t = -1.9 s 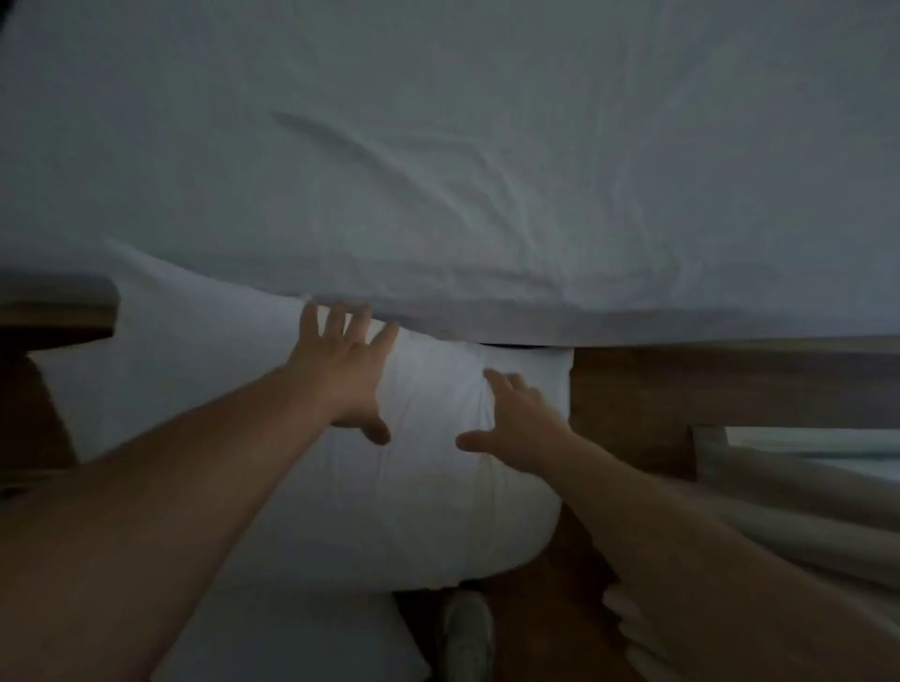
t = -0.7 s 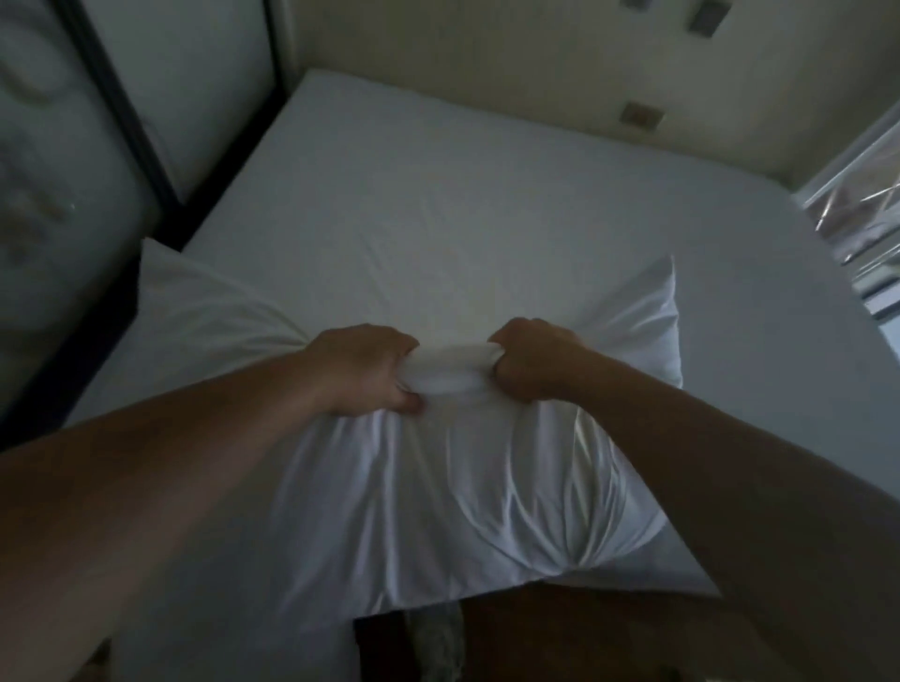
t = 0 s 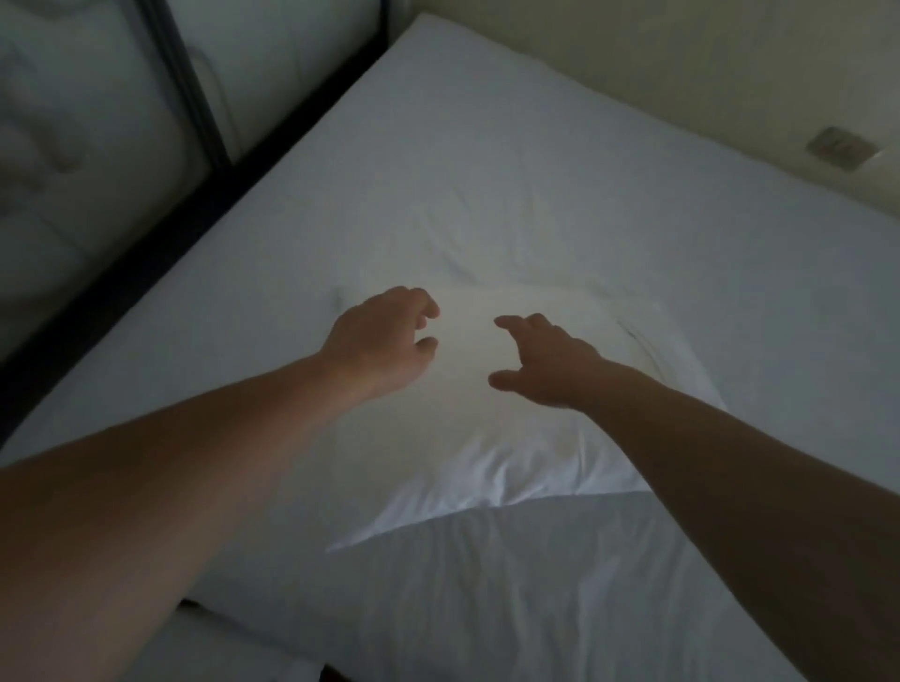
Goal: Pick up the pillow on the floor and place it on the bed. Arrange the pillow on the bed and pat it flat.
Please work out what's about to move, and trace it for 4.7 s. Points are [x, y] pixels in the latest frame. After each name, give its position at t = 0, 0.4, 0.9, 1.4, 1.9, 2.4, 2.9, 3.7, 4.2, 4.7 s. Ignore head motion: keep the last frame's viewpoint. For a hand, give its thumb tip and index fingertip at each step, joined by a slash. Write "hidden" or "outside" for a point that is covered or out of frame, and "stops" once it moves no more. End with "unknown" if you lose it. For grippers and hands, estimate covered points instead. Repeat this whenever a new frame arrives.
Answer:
white pillow with small logo: [225, 651] [225, 651] [225, 651] outside outside [242, 513] [348, 382] [337, 364] [423, 173] [412, 251]
left hand: [432, 336]/[436, 309] [255, 488]/[254, 449] outside outside outside [64, 675]/[57, 645] [280, 385]/[223, 339] [258, 321]/[231, 325] [357, 118]/[339, 130] [426, 231]/[389, 219]
right hand: [486, 378]/[496, 316] [306, 499]/[322, 419] outside outside outside outside/[89, 492] [286, 312]/[292, 271] [315, 196]/[328, 204] outside/[410, 7] [414, 151]/[469, 138]

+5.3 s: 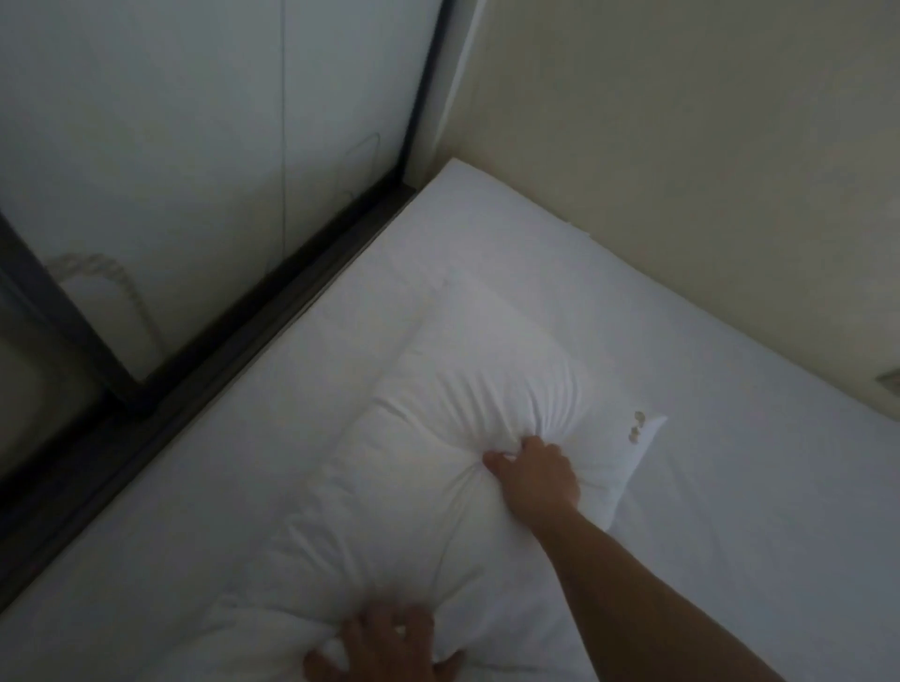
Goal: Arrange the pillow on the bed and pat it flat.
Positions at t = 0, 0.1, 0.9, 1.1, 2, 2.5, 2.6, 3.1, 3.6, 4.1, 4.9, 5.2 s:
white pillow with small logo: [445, 448] [450, 432] [482, 306] [460, 336] [502, 291] [486, 312] [492, 317] stops

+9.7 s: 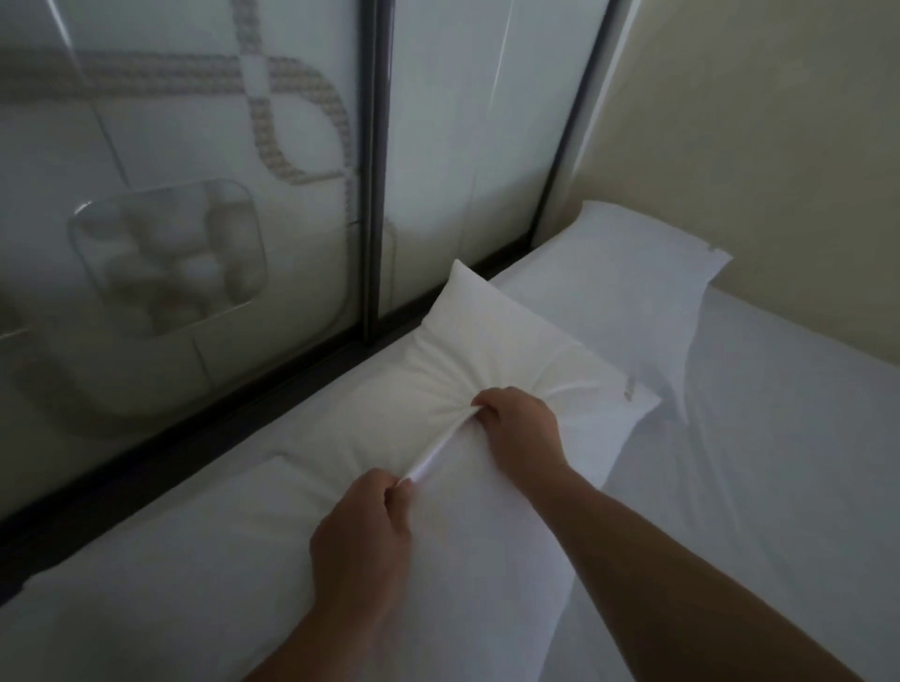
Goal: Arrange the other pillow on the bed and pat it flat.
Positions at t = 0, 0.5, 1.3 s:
white pillow with loose, creased case: [422, 506] [408, 524] [414, 550]
left hand: [406, 474]/[398, 500] [412, 454]/[403, 477] [407, 529]/[377, 465]
right hand: [483, 409]/[474, 402] [487, 397]/[475, 393] [528, 446]/[548, 416]

